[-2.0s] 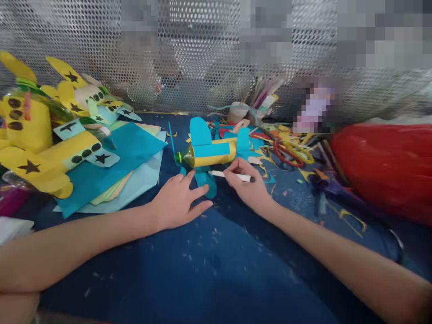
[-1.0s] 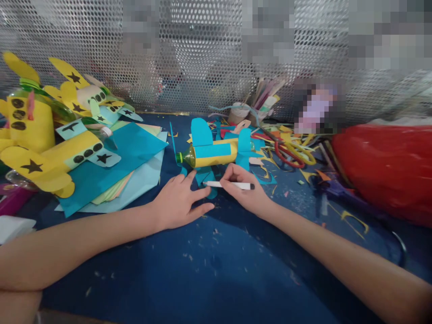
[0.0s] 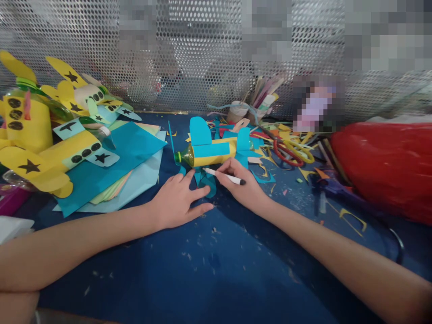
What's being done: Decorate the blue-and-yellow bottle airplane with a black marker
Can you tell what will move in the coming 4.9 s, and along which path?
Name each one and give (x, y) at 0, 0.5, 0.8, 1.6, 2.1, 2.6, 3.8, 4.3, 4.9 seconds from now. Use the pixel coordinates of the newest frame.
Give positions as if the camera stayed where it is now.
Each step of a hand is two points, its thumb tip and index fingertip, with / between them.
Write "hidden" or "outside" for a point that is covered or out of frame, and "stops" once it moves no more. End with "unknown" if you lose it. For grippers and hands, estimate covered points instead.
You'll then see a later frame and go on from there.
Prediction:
white marker with black tip: (225, 176) (226, 175) (225, 176) (239, 182) (239, 182) (237, 182) (235, 171) (229, 172) (227, 173)
right hand: (215, 171)/(222, 175) (215, 171)/(222, 174) (215, 172)/(223, 175) (225, 177)/(236, 178) (226, 178)/(235, 178) (224, 178)/(233, 179) (226, 161)/(230, 171) (220, 166)/(227, 169) (218, 166)/(226, 170)

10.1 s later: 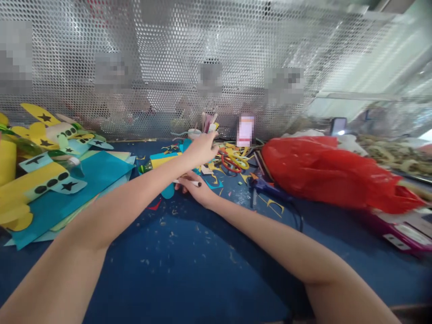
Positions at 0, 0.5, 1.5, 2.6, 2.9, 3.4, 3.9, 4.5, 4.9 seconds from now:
blue-and-yellow bottle airplane: (165, 162) (165, 162) (163, 171) stops
left hand: (217, 146)/(219, 136) (146, 192)/(157, 186) (162, 203)/(162, 200) (167, 208)/(165, 199) stops
right hand: (177, 179)/(176, 180) (185, 168)/(184, 177) (173, 183)/(176, 185) stops

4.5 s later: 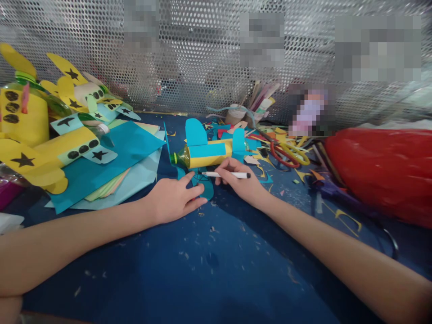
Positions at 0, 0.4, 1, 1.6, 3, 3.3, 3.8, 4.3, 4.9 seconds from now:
right hand: (215, 169)/(221, 174) (214, 169)/(218, 173) (214, 170)/(213, 177) stops

